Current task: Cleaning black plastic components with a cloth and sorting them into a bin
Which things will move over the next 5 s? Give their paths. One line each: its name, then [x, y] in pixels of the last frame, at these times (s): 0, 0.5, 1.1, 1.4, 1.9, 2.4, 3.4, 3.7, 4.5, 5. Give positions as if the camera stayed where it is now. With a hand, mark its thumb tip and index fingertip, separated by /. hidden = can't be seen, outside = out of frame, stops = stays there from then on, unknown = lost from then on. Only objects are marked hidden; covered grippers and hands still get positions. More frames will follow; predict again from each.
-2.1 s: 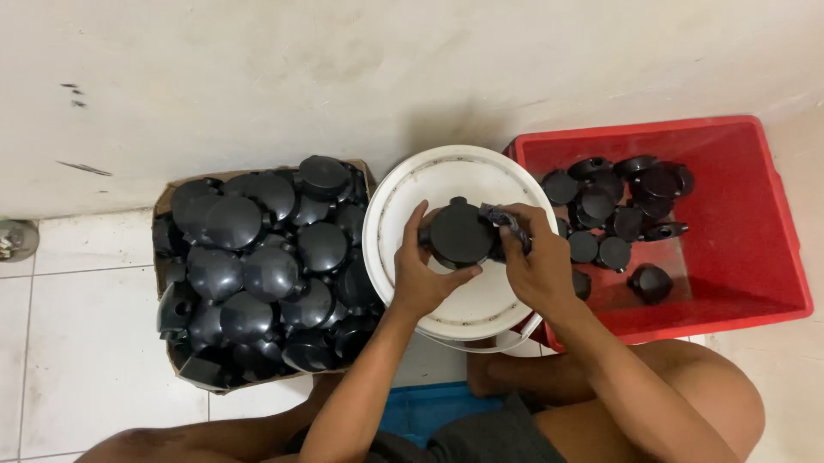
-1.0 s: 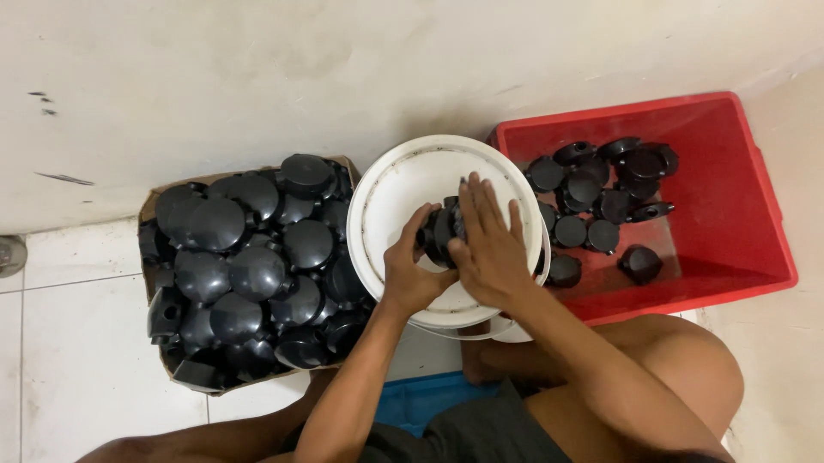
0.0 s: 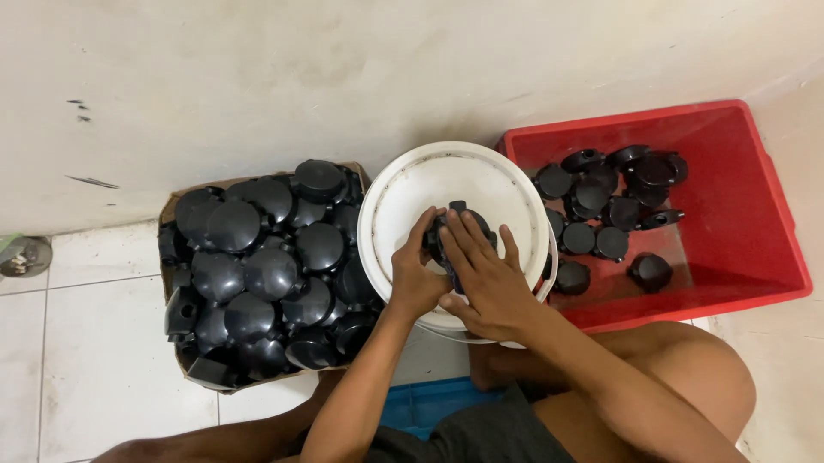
blue patterned cloth: [456, 257] [479, 208] [491, 221] stops
round black plastic component: [457, 237] [461, 242] [405, 228] [349, 245] [236, 332] [225, 309] [225, 281] stops
left hand: [467, 265]/[432, 209] [476, 275]/[437, 210] [393, 231]/[371, 214] [299, 248]/[310, 239] [187, 336]/[197, 329] [184, 317]/[178, 309] [177, 288]/[160, 280] [284, 243]/[278, 239] [619, 218]/[614, 239] [625, 223]/[624, 238]
right hand: [434, 303]/[441, 232] [481, 213]/[481, 185] [437, 244]/[427, 223] [376, 247]/[373, 232] [264, 345]/[267, 327] [236, 343]/[246, 329] [266, 323]/[266, 312] [360, 266]/[391, 280] [696, 215]/[716, 249] [668, 233]/[657, 238]

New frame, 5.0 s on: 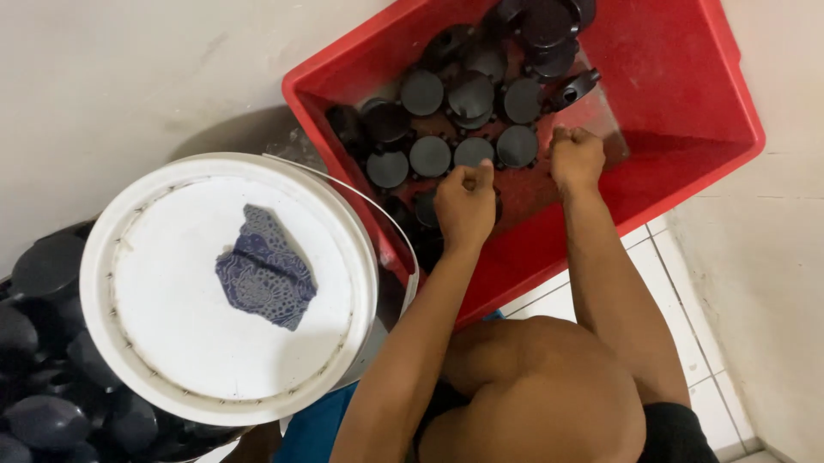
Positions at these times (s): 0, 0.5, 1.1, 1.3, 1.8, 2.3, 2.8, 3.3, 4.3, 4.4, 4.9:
blue patterned cloth: [265, 271] [265, 271] [265, 271] [265, 271] [265, 271] [265, 271] [269, 279] [231, 267] [162, 295] [189, 255] [170, 309]
round black plastic component: [516, 145] [513, 144] [518, 191] [519, 184] [513, 164] [343, 214] [178, 302] [199, 307] [185, 315] [191, 308] [189, 326]
left hand: [482, 165]/[489, 183] [503, 185]/[498, 178] [505, 197]/[494, 190] [509, 197]/[495, 186] [468, 184]/[470, 167] [264, 274]/[258, 241] [123, 375]/[98, 362] [152, 373]/[124, 359] [155, 368]/[100, 354] [155, 370]/[104, 356] [196, 372]/[91, 348]
right hand: [563, 130]/[554, 138] [532, 158]/[530, 126] [528, 160]/[534, 160] [538, 155]/[532, 154] [546, 147]/[545, 135] [376, 239]/[363, 205] [239, 309]/[222, 274] [234, 299]/[203, 288] [153, 371]/[118, 326] [184, 326]/[165, 280] [164, 368]/[124, 347]

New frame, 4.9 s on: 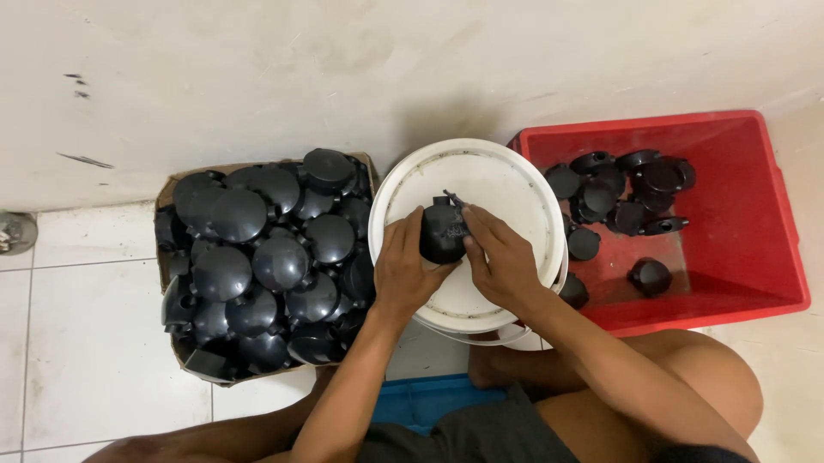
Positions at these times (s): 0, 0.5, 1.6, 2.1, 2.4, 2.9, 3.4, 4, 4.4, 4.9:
blue patterned cloth: [456, 212] [454, 211] [521, 215] [498, 244] [503, 245] [471, 273] [486, 255] [491, 259] [513, 208] [513, 190]
round black plastic component: [442, 233] [451, 246] [452, 230] [449, 233] [466, 230] [448, 231] [456, 240] [484, 217] [476, 173] [461, 176]
left hand: [463, 255]/[421, 207] [464, 263]/[435, 218] [466, 266]/[424, 203] [463, 267]/[426, 200] [473, 274]/[423, 196] [454, 258]/[424, 201] [455, 255]/[461, 230] [463, 260]/[437, 206] [467, 260]/[447, 209] [464, 252]/[455, 209]
right hand: [468, 236]/[462, 210] [471, 225]/[466, 211] [516, 217]/[514, 215] [477, 252]/[486, 272] [482, 243]/[499, 267] [471, 258]/[464, 259] [479, 258]/[473, 237] [473, 257]/[478, 257] [502, 209]/[510, 209] [493, 192]/[502, 192]

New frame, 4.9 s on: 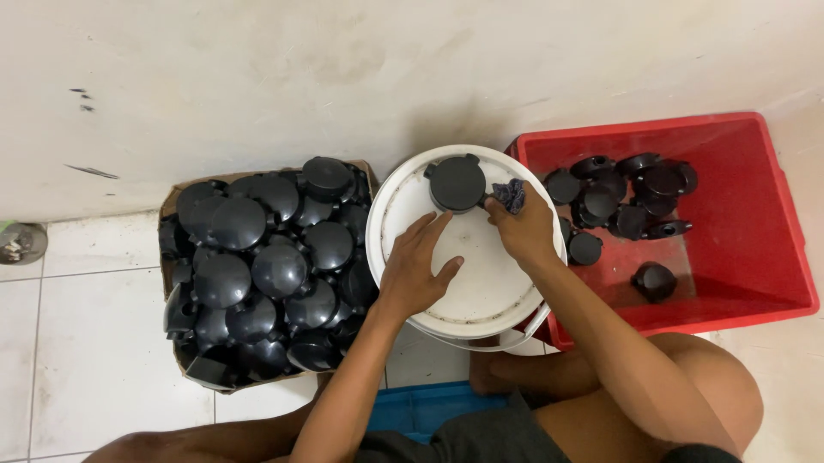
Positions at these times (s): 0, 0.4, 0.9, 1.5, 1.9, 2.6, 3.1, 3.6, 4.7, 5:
blue patterned cloth: [510, 195] [505, 199] [522, 203] [471, 214] [470, 222] [479, 232] [478, 231] [464, 224] [445, 227] [454, 223]
round black plastic component: [457, 183] [455, 196] [458, 231] [448, 236] [438, 222] [446, 243] [446, 240] [447, 250] [433, 265] [437, 242]
left hand: [460, 258]/[451, 215] [440, 244]/[410, 204] [443, 252]/[435, 216] [442, 253]/[428, 225] [426, 236]/[414, 215] [461, 284]/[427, 206] [461, 277]/[428, 206] [466, 282]/[446, 210] [457, 273]/[429, 211] [456, 271]/[426, 212]
right hand: [489, 198]/[498, 198] [486, 212]/[496, 196] [514, 200]/[527, 213] [466, 235]/[475, 203] [476, 234]/[470, 209] [480, 242]/[476, 214] [483, 229]/[479, 199] [465, 236]/[463, 207] [423, 307]/[409, 247] [451, 263]/[455, 205]

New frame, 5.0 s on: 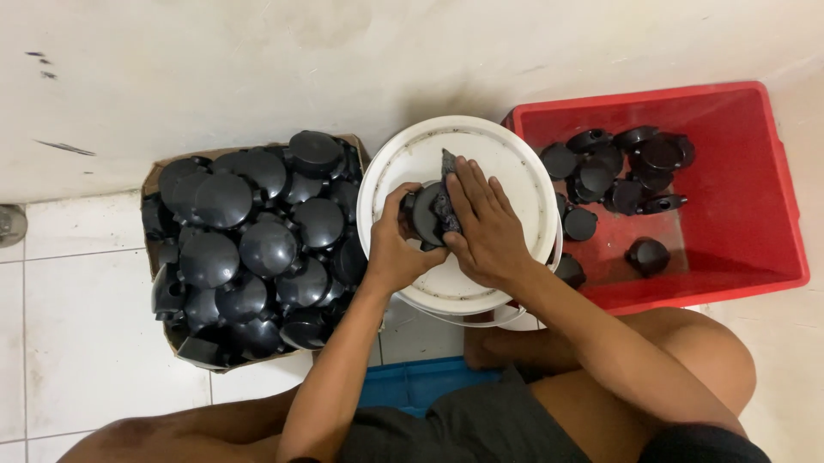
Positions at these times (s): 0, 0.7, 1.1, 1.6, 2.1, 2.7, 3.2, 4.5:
blue patterned cloth: [447, 195] [467, 223] [471, 252] [495, 204] [492, 220] stops
round black plastic component: [429, 215] [442, 220] [440, 223] [422, 209] [354, 247] [251, 232] [214, 225] [211, 231]
left hand: [448, 245]/[417, 184] [459, 253]/[421, 192] [459, 259]/[421, 197] [443, 247]/[398, 188] [322, 243]/[350, 235] [230, 243]/[227, 244] [195, 247]/[187, 247] [492, 219]/[478, 252]
right hand: [443, 236]/[447, 176] [465, 187]/[445, 187] [457, 204]/[454, 248] [491, 208]/[502, 204] [376, 272]/[370, 226] [266, 232]/[277, 215] [233, 224]/[244, 210] [612, 181]/[618, 190]

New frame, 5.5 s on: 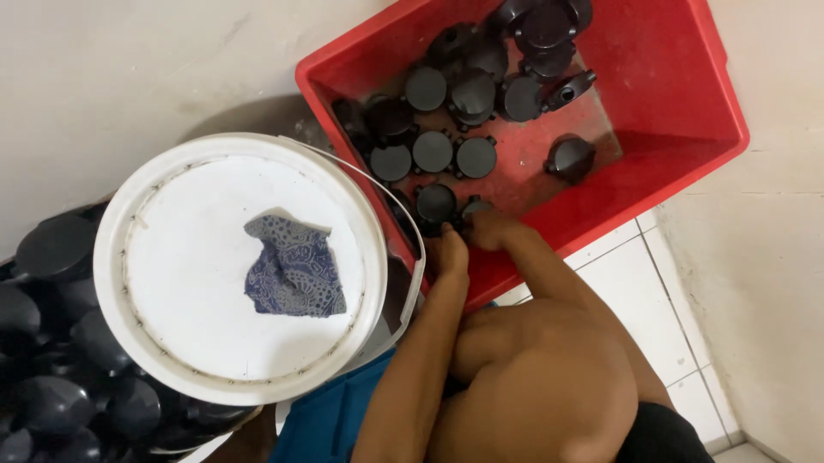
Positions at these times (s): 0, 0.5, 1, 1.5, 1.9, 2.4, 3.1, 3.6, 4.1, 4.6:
blue patterned cloth: [294, 266] [294, 266] [294, 266] [294, 266] [294, 266] [294, 266] [285, 265] [166, 270] [174, 277] [214, 248]
round black plastic component: hidden [455, 230] [462, 224] [487, 214] [485, 251] [193, 302] [168, 297] [142, 334] [157, 330] [178, 306]
left hand: [427, 220]/[425, 235] [437, 226]/[437, 235] [445, 228]/[423, 225] [478, 244]/[451, 204] [483, 305]/[422, 246] [202, 346]/[138, 306] [169, 338]/[140, 323] [165, 351]/[98, 332] [179, 348]/[96, 326] [176, 347]/[145, 333]
right hand: [465, 237]/[471, 232] [461, 234]/[449, 218] [469, 204]/[466, 202] [524, 197]/[524, 202] [551, 218]/[576, 265] [249, 288]/[247, 284] [291, 295]/[283, 284] [179, 349]/[137, 307] [191, 366]/[151, 312] [214, 278]/[190, 253]

